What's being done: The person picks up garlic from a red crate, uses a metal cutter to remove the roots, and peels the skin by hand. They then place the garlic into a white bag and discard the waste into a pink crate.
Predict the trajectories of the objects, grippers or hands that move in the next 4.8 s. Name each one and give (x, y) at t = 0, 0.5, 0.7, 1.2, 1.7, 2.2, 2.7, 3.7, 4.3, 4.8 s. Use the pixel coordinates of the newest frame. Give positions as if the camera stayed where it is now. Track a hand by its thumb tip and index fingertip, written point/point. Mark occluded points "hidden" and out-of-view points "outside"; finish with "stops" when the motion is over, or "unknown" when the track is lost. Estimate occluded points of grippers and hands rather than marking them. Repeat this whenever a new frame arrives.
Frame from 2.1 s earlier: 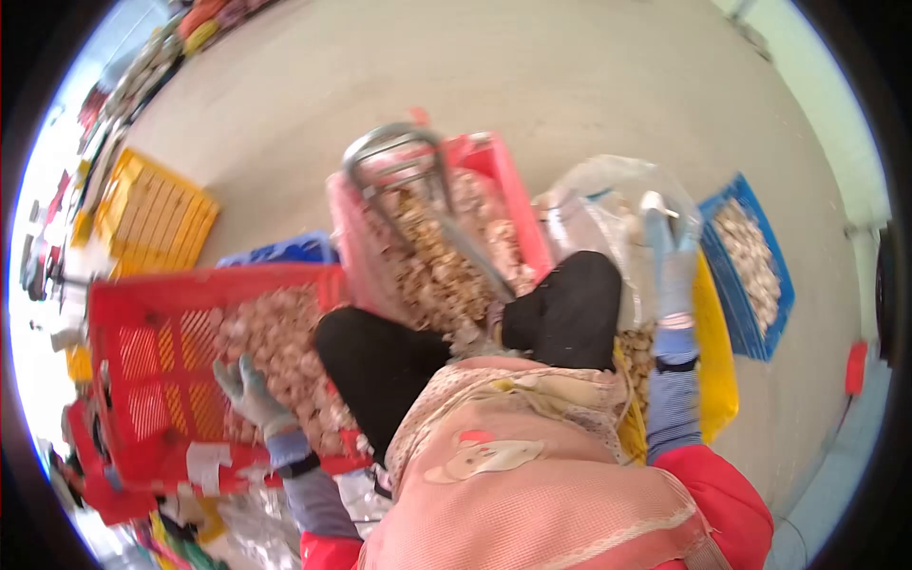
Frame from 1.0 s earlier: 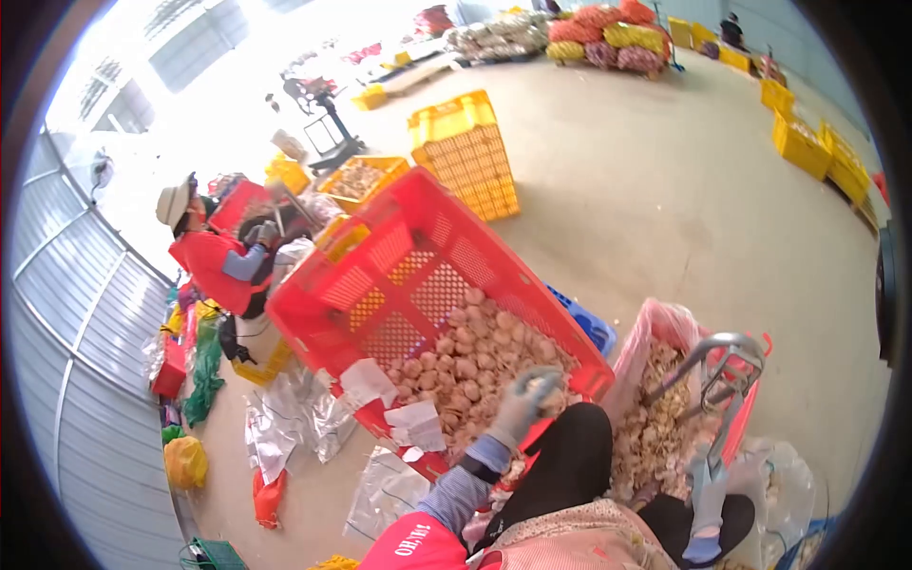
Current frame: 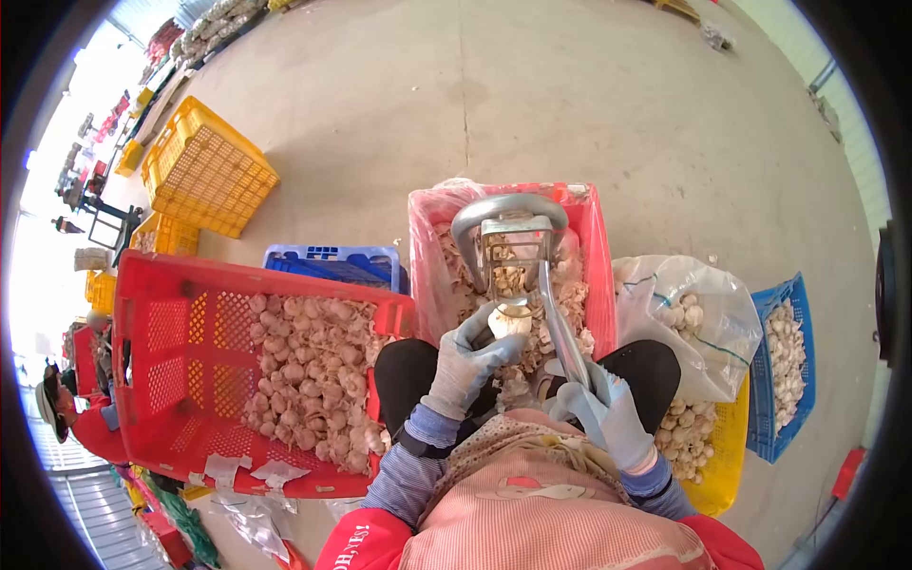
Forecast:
garlic bulb: (510, 322) (510, 320) (507, 319) (528, 410) (531, 431) (568, 449) hidden hidden hidden hidden
garlic bulb: hidden hidden hidden hidden hidden hidden hidden (386, 415) (491, 393) (493, 338)
left hand: (518, 343)/(507, 306) (525, 336)/(504, 307) (522, 336)/(499, 307) (500, 384)/(505, 385) (541, 450)/(532, 409) (502, 431)/(506, 418) (285, 370)/(266, 356) (404, 424)/(374, 380) (506, 414)/(487, 362) (508, 358)/(487, 311)
right hand: (566, 387)/(558, 373) (552, 379)/(560, 363) (547, 351)/(564, 330) (553, 408)/(525, 388) (541, 434)/(531, 414) (563, 467)/(567, 401) (714, 349)/(739, 320) (587, 381)/(574, 368) (569, 389)/(558, 369) (548, 378)/(542, 369)

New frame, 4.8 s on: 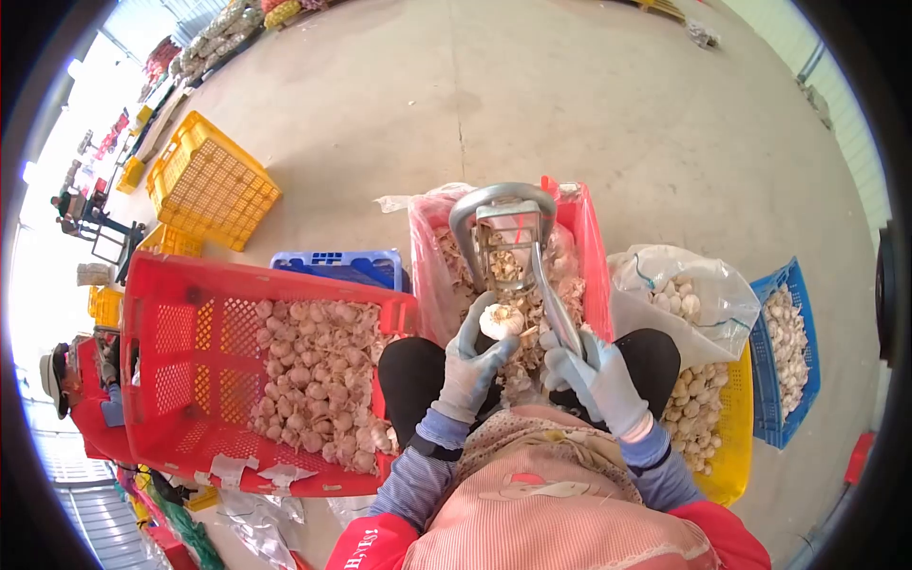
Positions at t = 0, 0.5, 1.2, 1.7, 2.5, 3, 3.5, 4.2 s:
garlic bulb: (500, 322) (512, 309) (518, 376) (532, 388) (539, 419) (532, 392) (502, 361) (510, 307)
left hand: (516, 340)/(493, 298) (527, 320)/(499, 286) (524, 379)/(522, 362) (515, 407)/(507, 370) (528, 460)/(546, 395) (505, 406)/(507, 396) (509, 379)/(504, 353) (521, 317)/(501, 296)
right hand: (555, 355)/(549, 349) (559, 358)/(558, 346) (525, 400)/(523, 362) (550, 395)/(529, 380) (532, 433)/(530, 415) (561, 377)/(519, 389) (575, 341)/(582, 322) (567, 344)/(556, 341)

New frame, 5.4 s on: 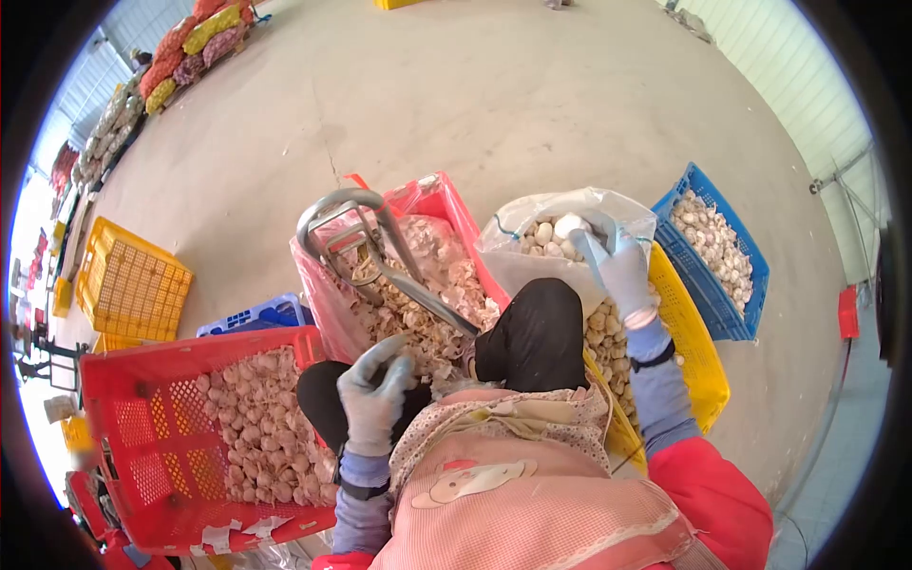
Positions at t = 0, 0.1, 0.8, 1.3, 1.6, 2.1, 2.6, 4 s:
garlic bulb: (570, 228) (577, 249) hidden hidden hidden hidden hidden hidden
left hand: (403, 360)/(400, 342) (370, 369)/(363, 350) (301, 409)/(283, 392) (305, 403)/(290, 385) (316, 460)/(294, 396) (590, 540)/(646, 453) (687, 398)/(706, 350) (265, 444)/(263, 442)
right hand: (579, 234)/(585, 220) (585, 232)/(590, 219) (753, 309)/(764, 141) unknown

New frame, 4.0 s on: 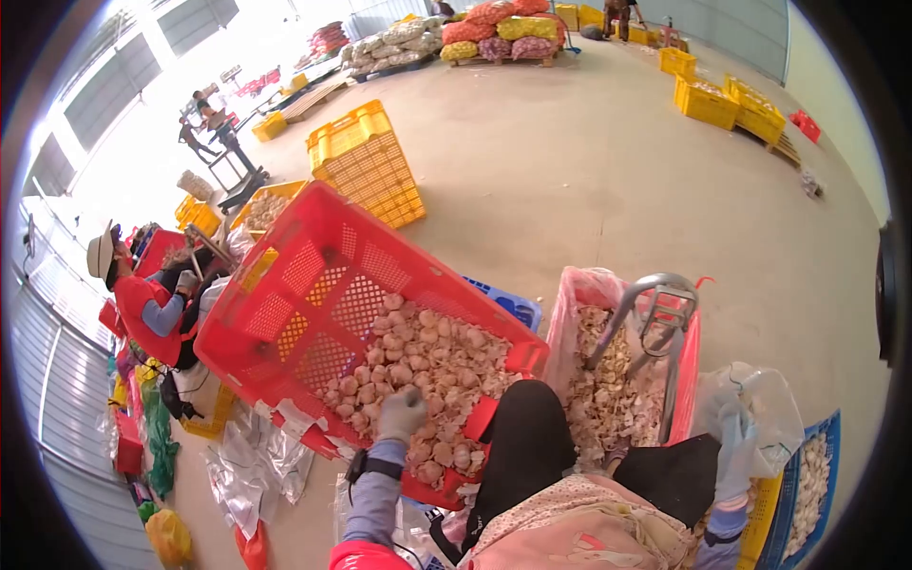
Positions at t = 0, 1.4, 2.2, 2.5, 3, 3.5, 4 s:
garlic bulb: hidden (493, 366) (624, 392) (637, 368) (633, 432) (637, 435) (641, 378)
left hand: (425, 398)/(420, 393) (487, 380)/(484, 340) (624, 403)/(617, 374) (637, 378)/(629, 352) (621, 425)/(621, 416) (628, 433)/(636, 414) (637, 383)/(637, 364)
right hand: (733, 409)/(728, 399) (629, 413)/(626, 395) (706, 393)/(680, 398) (662, 397)/(671, 385) (638, 439)/(642, 413) (638, 455)/(663, 417) (680, 415)/(671, 415)

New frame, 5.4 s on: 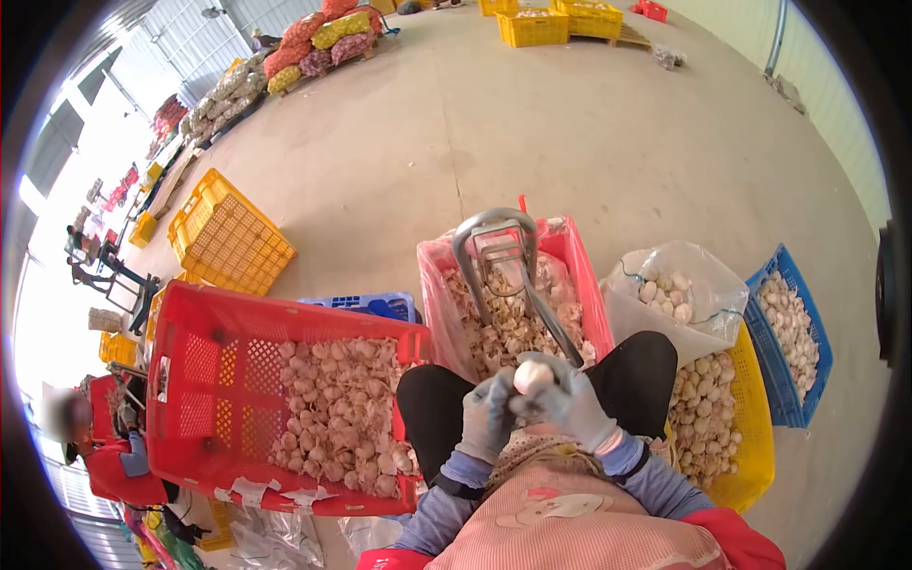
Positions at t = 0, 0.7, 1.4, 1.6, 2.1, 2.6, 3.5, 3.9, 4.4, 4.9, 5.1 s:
garlic bulb: hidden hidden (390, 420) (476, 390) (504, 379) (507, 331) (509, 316) (548, 366) (632, 374) hidden hidden
left hand: (512, 379)/(522, 374) (331, 415)/(332, 409) (377, 422)/(388, 408) (455, 382)/(474, 374) (512, 386)/(499, 362) (512, 345)/(498, 317) (504, 321)/(509, 304) (522, 383)/(520, 375) (502, 401)/(491, 370) (379, 428)/(363, 412) (406, 455)/(386, 430)
right hand: (530, 387)/(529, 365) (697, 285)/(696, 267) (520, 399)/(511, 385) (506, 415)/(502, 385) (519, 409)/(517, 403) (548, 350)/(553, 338) (549, 332)/(558, 300) (559, 358)/(549, 366) (664, 356)/(629, 368) (682, 359)/(687, 347) (657, 348)/(661, 339)

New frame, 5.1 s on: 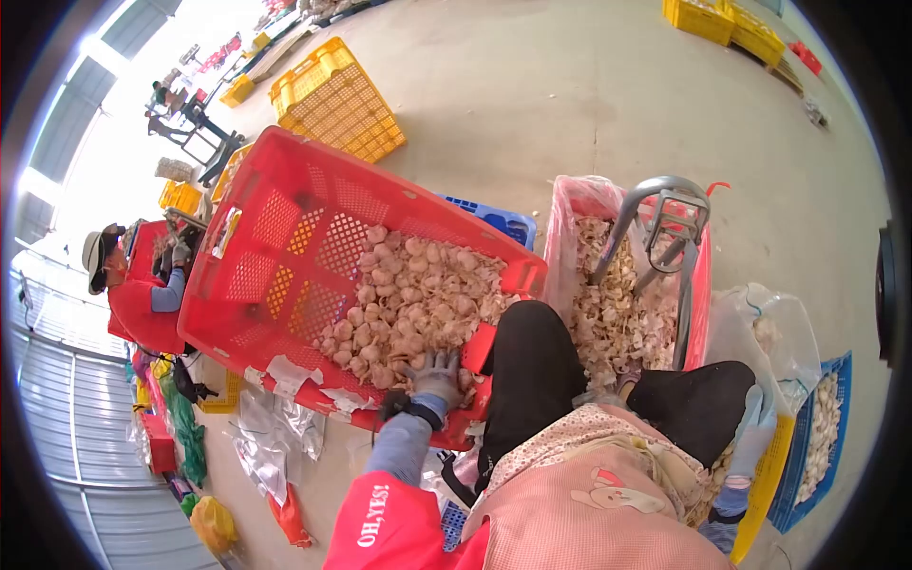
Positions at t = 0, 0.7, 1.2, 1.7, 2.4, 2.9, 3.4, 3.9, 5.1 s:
large red plastic crate: (356, 288) (362, 285) (344, 320) (368, 302) (331, 301) (333, 292) (353, 265) (350, 272) (353, 280)
left hand: (471, 388)/(459, 354) (377, 175)/(387, 133) (331, 261)/(324, 258) (420, 219)/(420, 193) (362, 429)/(342, 419) (328, 389)/(302, 379) (342, 356)/(301, 341) (337, 357)/(308, 340) (416, 306)/(406, 291)
right hand: (757, 389)/(760, 381) (743, 380)/(756, 369) (744, 391)/(753, 377) (749, 395)/(759, 382) (402, 479)/(408, 440) (385, 442)/(393, 423) (406, 401)/(398, 371) (401, 409)/(408, 394) (598, 387)/(592, 376)

